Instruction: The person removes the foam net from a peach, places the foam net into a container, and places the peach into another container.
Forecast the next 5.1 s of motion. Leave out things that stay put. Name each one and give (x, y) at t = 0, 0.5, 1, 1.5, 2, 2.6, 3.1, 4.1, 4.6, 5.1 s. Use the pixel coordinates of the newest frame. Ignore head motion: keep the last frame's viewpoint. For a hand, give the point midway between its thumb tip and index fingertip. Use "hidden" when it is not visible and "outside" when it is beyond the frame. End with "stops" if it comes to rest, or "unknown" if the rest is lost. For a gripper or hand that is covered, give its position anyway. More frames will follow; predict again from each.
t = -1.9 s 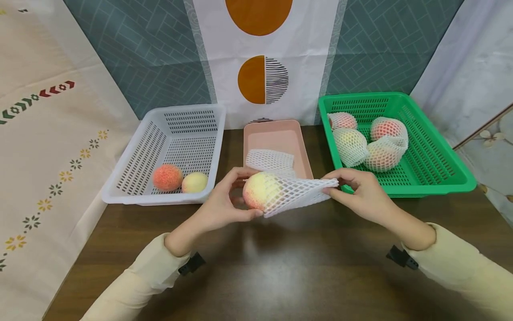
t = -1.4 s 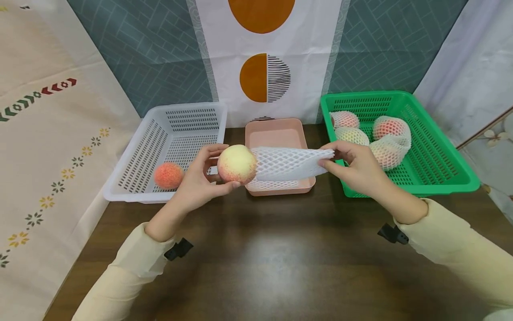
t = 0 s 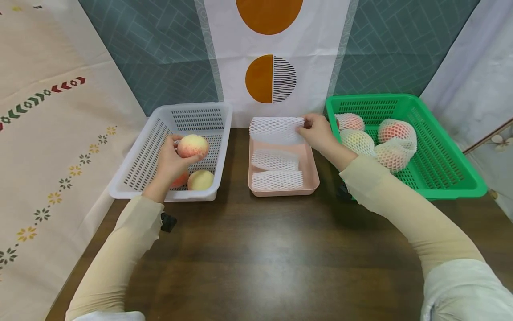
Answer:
yellow-pink peach: (193, 148) (198, 155) (201, 160) (202, 161) stops
white foam net: (277, 130) (276, 130) (276, 137) (278, 139) (280, 140) (286, 140) stops
left hand: (189, 146) (194, 154) (197, 158) (198, 159) (196, 155) (197, 144) (214, 138) (277, 137) (309, 148) (334, 165)
right hand: (296, 124) (292, 129) (292, 135) (294, 135) (295, 130) (291, 126) (292, 119) (346, 73) (382, 73) (402, 87)

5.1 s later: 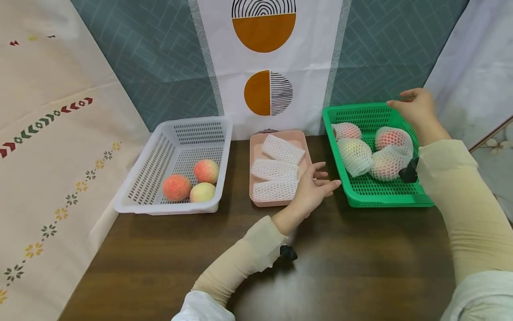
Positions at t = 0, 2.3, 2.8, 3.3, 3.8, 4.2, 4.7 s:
red-yellow peach with dark stem: (393, 140) (393, 140) (384, 138) (375, 137) stops
white foam net: (394, 138) (394, 138) (384, 136) (373, 134) stops
left hand: (331, 172) (342, 178) stops

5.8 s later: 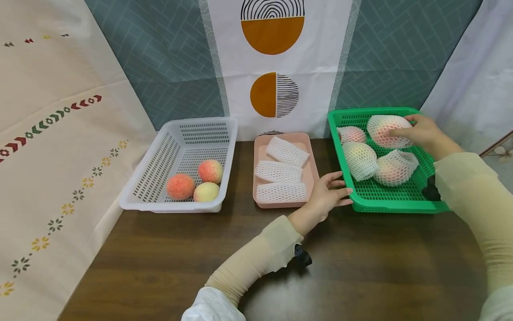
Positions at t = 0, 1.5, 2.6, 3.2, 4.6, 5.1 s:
red-yellow peach with dark stem: (390, 131) (388, 125) (370, 148) (354, 163) (330, 214) (319, 235)
white foam net: (389, 131) (386, 125) (368, 149) (355, 164) (330, 215) (321, 236)
left hand: (347, 181) (347, 180) (333, 159) (336, 160) (314, 208) (305, 229)
right hand: (394, 124) (392, 117) (369, 140) (355, 157) (329, 206) (320, 228)

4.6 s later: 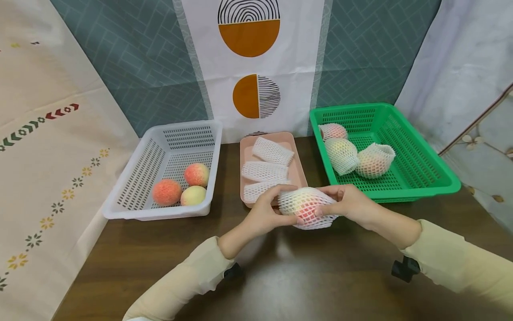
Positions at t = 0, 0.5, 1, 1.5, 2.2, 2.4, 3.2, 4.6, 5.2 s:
red-yellow peach with dark stem: (308, 208) (300, 229) (293, 236) (292, 241) stops
white foam net: (308, 209) (301, 230) (294, 237) (294, 242) stops
left hand: (297, 204) (290, 225) (286, 234) (286, 240) (291, 241) (292, 241) (285, 238) (274, 225) (282, 235)
right hand: (311, 201) (304, 223) (297, 230) (295, 236) (297, 240) (298, 240) (305, 237) (300, 235) (301, 240)

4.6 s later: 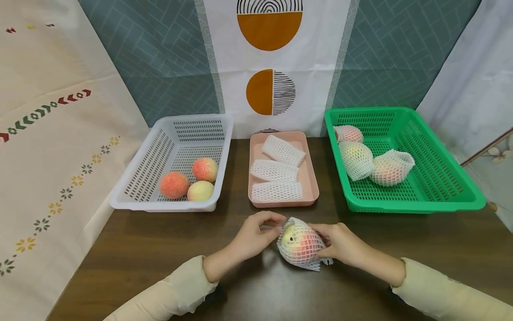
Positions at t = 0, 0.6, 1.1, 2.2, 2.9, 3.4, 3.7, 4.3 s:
red-yellow peach with dark stem: (300, 243) (298, 247) (296, 250) (281, 235) (268, 216) (258, 201) (247, 188) (224, 164)
white foam net: (304, 244) (303, 248) (305, 250) (299, 239) (298, 222) (299, 207) (296, 194) (289, 173)
left hand: (282, 228) (290, 239) (293, 247) (276, 235) (266, 217) (256, 200) (244, 186) (217, 161)
right hand: (308, 240) (308, 245) (308, 248) (314, 241) (320, 220) (319, 203) (316, 188) (307, 164)

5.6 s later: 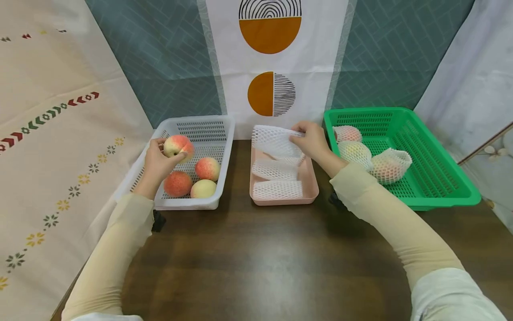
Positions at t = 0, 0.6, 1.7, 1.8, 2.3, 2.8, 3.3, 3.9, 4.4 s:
red-yellow peach with dark stem: (178, 149) (178, 156) (188, 168) stops
left hand: (172, 145) (172, 153) (179, 163) (177, 163) (177, 153) (193, 141) (238, 139) (273, 144) (293, 155)
right hand: (288, 135) (286, 137) (281, 141) (282, 140) (287, 128) (298, 116) (321, 110) (362, 119) (387, 139)

